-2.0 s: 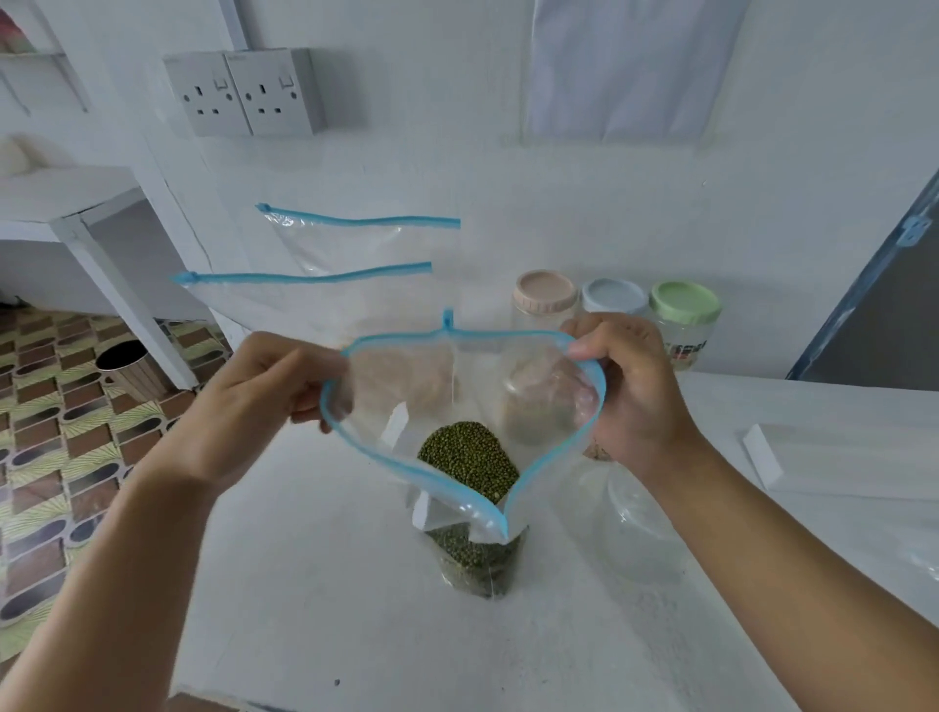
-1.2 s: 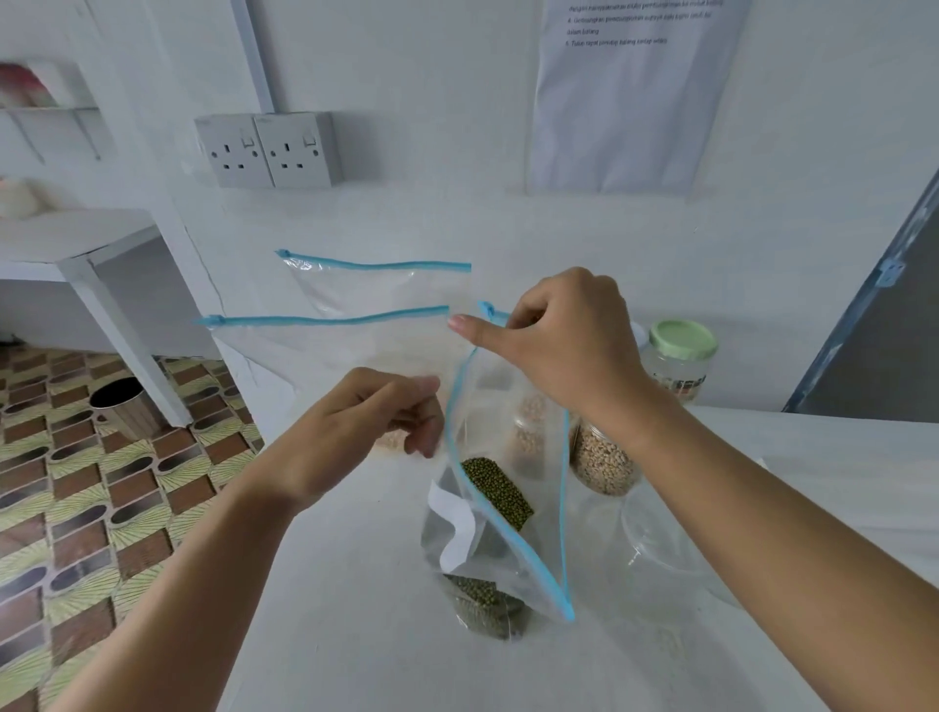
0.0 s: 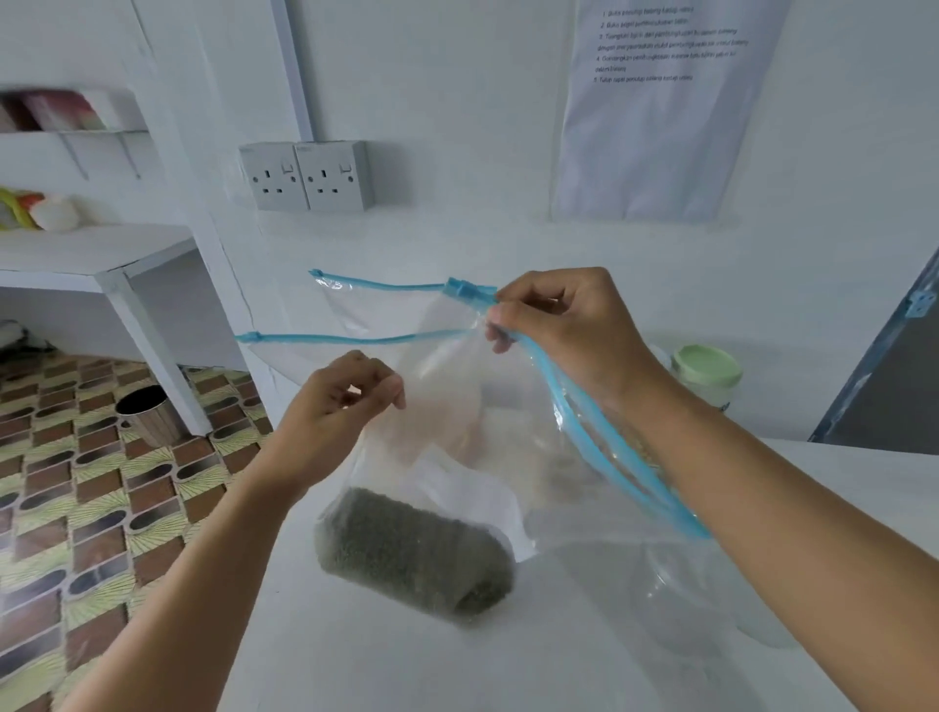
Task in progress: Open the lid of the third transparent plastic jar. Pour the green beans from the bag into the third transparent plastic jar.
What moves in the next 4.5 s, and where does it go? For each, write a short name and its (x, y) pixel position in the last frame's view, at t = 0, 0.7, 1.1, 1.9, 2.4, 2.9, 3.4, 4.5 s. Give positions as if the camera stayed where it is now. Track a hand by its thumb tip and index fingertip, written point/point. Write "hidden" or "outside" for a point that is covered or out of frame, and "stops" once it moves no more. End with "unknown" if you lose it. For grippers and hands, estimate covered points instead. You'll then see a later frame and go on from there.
clear zip bag of green beans with blue zipper: (477, 477) (463, 493) (478, 467) (493, 468) (492, 468) (490, 460) (488, 464) (471, 441)
left hand: (402, 377)/(404, 405) (379, 494)/(384, 499) (356, 451)/(367, 466) (363, 467)/(369, 461) (343, 470)/(330, 470) (319, 470)/(317, 459) (319, 482)/(321, 482) (307, 449)/(324, 449)
right hand: (500, 317)/(495, 326) (485, 355)/(493, 364) (521, 308)/(538, 327) (554, 333)/(566, 353) (554, 334)/(563, 351) (575, 327)/(584, 348) (564, 336)/(571, 355) (553, 305)/(565, 319)

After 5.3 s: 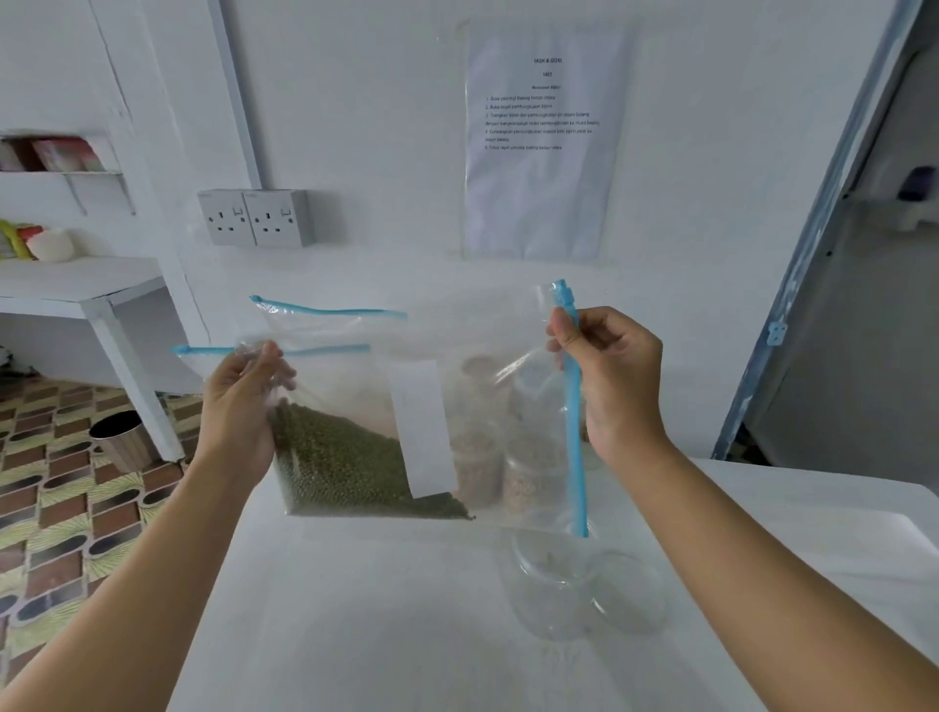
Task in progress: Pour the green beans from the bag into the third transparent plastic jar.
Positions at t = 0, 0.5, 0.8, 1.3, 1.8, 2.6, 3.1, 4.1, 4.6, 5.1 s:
left hand: (273, 343)/(278, 358) (297, 322)/(303, 341) (299, 322)/(309, 338) (292, 327)/(302, 337) (301, 301)/(309, 317) (303, 288)/(315, 304) (299, 282)/(308, 300) (298, 274)/(308, 291) stops
right hand: (556, 315)/(559, 331) (587, 334)/(585, 357) (597, 349)/(594, 366) (601, 359)/(600, 373) (625, 357)/(615, 380) (623, 363)/(611, 381) (620, 359)/(609, 380) stops

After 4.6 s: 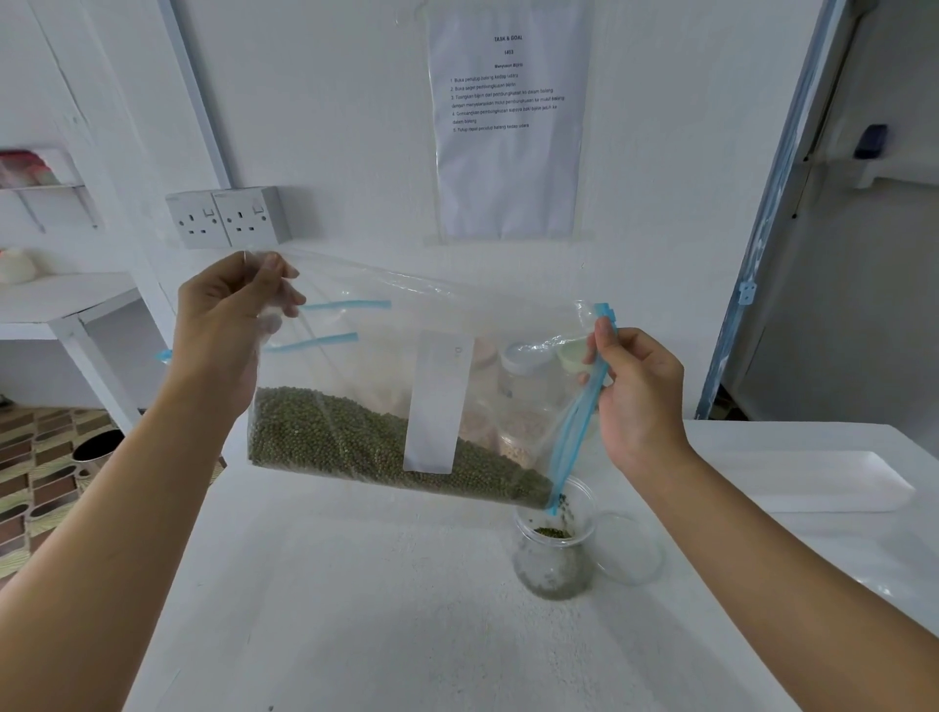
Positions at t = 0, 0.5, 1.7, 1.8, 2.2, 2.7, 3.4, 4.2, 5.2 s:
left hand: (282, 263)/(289, 277) (283, 260)/(293, 274) (288, 260)/(301, 273) (288, 260)/(300, 272) (289, 260)/(301, 273) (289, 246)/(300, 261) (291, 242)/(301, 257) stops

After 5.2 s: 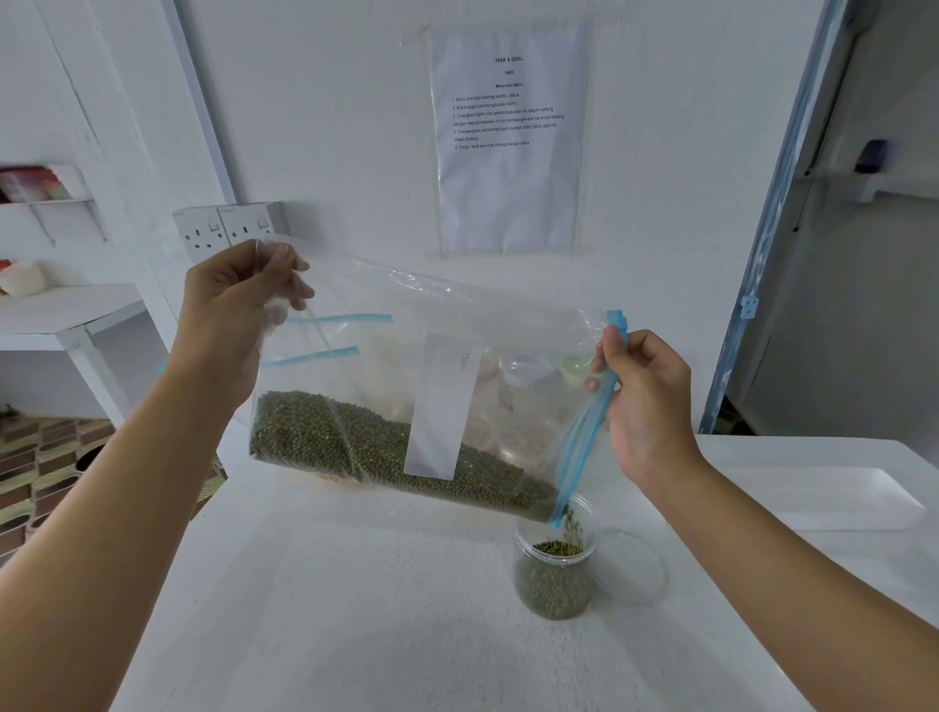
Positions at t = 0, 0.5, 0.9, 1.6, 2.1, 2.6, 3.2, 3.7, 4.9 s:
left hand: (289, 255)/(302, 268) (291, 249)/(301, 262) (295, 243)/(305, 257) (292, 246)/(302, 259) (289, 245)/(300, 256) (292, 251)/(303, 260) (292, 246)/(302, 255) (295, 243)/(307, 254) (304, 239)/(317, 252)
right hand: (610, 326)/(606, 357) (608, 328)/(605, 357) (607, 324)/(605, 354) (602, 325)/(602, 354) (601, 326)/(600, 353) (588, 334)/(594, 366) (579, 331)/(589, 367) (571, 333)/(580, 367) (561, 334)/(575, 364)

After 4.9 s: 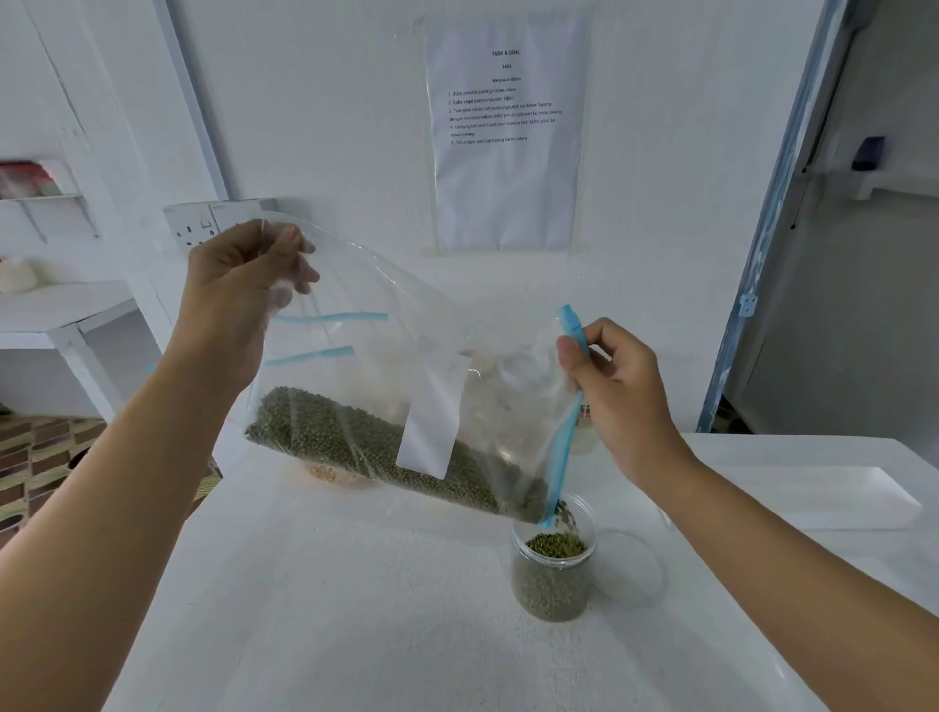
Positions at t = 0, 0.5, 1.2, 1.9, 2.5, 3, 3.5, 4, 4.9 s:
clear zip bag of green beans with blue zipper: (415, 386) (413, 385) (416, 384) (415, 384) (418, 381) (418, 382) (407, 382) (405, 378) (397, 371)
left hand: (296, 236)/(310, 250) (297, 232)/(312, 246) (298, 231)/(311, 246) (298, 228)/(312, 244) (302, 226)/(315, 240) (299, 226)/(311, 240) (292, 224)/(303, 237) (286, 222)/(297, 233) (280, 215)/(294, 226)
right hand: (560, 333)/(574, 364) (548, 341)/(563, 368) (553, 338)/(568, 367) (554, 340)/(569, 367) (557, 339)/(574, 367) (559, 337)/(577, 365) (547, 340)/(566, 366) (547, 334)/(567, 363) (533, 330)/(553, 357)

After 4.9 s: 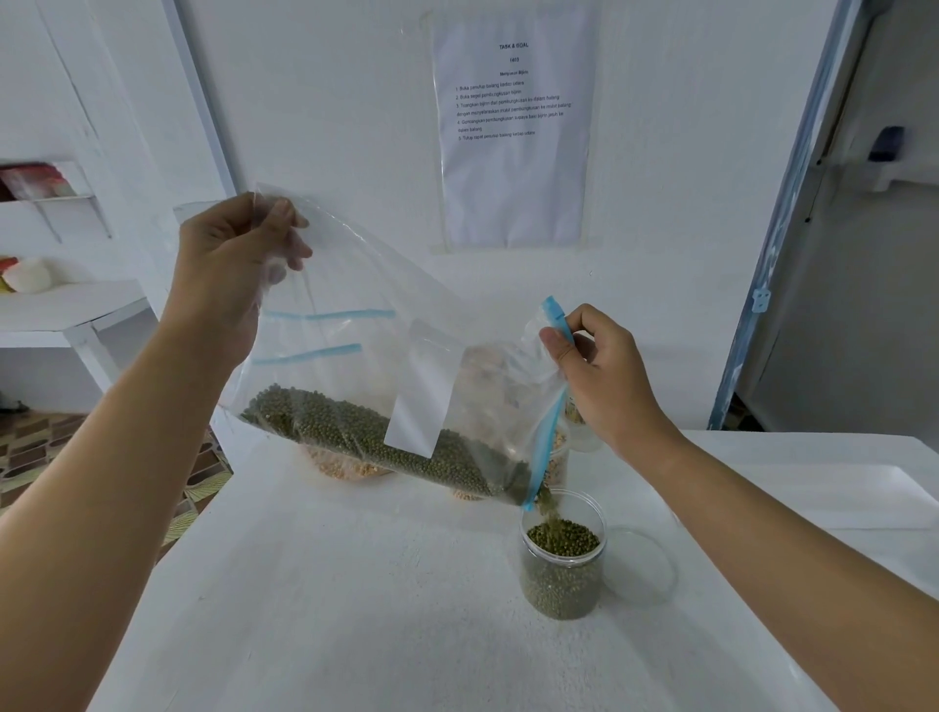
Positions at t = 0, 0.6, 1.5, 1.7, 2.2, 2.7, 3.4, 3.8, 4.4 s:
clear zip bag of green beans with blue zipper: (405, 368) (436, 366) (414, 370) (411, 367) (416, 366) (422, 366) (415, 367) stops
left hand: (287, 212)/(301, 223) (324, 216)/(339, 229) (309, 201)/(323, 215) (303, 202)/(317, 215) (305, 204)/(319, 218) (311, 210)/(322, 224) (304, 206)/(318, 220) (299, 204)/(312, 219) (296, 211)/(309, 225)
right hand: (542, 327)/(562, 353) (572, 330)/(592, 355) (556, 341)/(575, 367) (549, 337)/(568, 362) (557, 337)/(575, 363) (560, 331)/(580, 358) (548, 335)/(571, 359) stops

